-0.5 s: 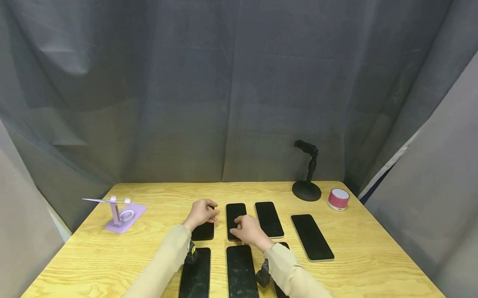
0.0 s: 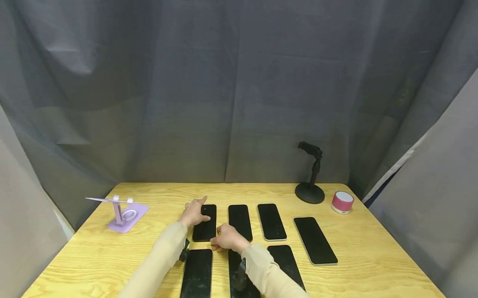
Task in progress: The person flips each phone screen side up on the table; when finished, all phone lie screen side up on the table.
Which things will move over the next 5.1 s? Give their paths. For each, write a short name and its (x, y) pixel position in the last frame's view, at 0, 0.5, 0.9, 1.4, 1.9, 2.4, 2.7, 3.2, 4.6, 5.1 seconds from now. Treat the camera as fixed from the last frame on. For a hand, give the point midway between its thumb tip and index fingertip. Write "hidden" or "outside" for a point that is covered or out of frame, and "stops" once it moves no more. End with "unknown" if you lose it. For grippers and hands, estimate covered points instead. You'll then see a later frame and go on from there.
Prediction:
black smartphone: (205, 223) (205, 223) (205, 223) (205, 223) (204, 222) (203, 219) (204, 220) (203, 217) stops
left hand: (216, 205) (213, 207) (213, 206) (213, 205) (209, 204) (207, 206) (210, 213) (209, 207) (210, 206) (207, 213)
right hand: (221, 234) (219, 239) (219, 239) (219, 239) (217, 239) (214, 224) (214, 226) (213, 224) (212, 216) (216, 217)

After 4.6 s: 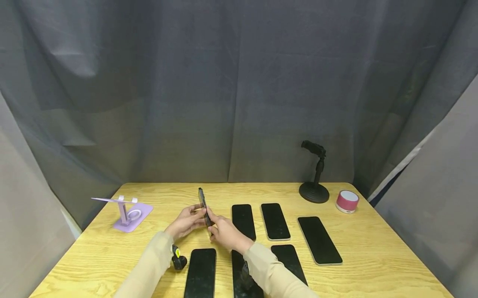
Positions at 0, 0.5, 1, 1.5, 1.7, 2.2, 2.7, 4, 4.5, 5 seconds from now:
black smartphone: (205, 212) (205, 214) (208, 216) (207, 221) stops
left hand: (213, 206) (211, 212) (208, 214) (208, 216) (210, 216) (210, 216) (210, 216) (210, 217) (208, 220) (209, 221)
right hand: (216, 216) (220, 216) (223, 223) (223, 227) (221, 234) (219, 240) (220, 235) (223, 231) stops

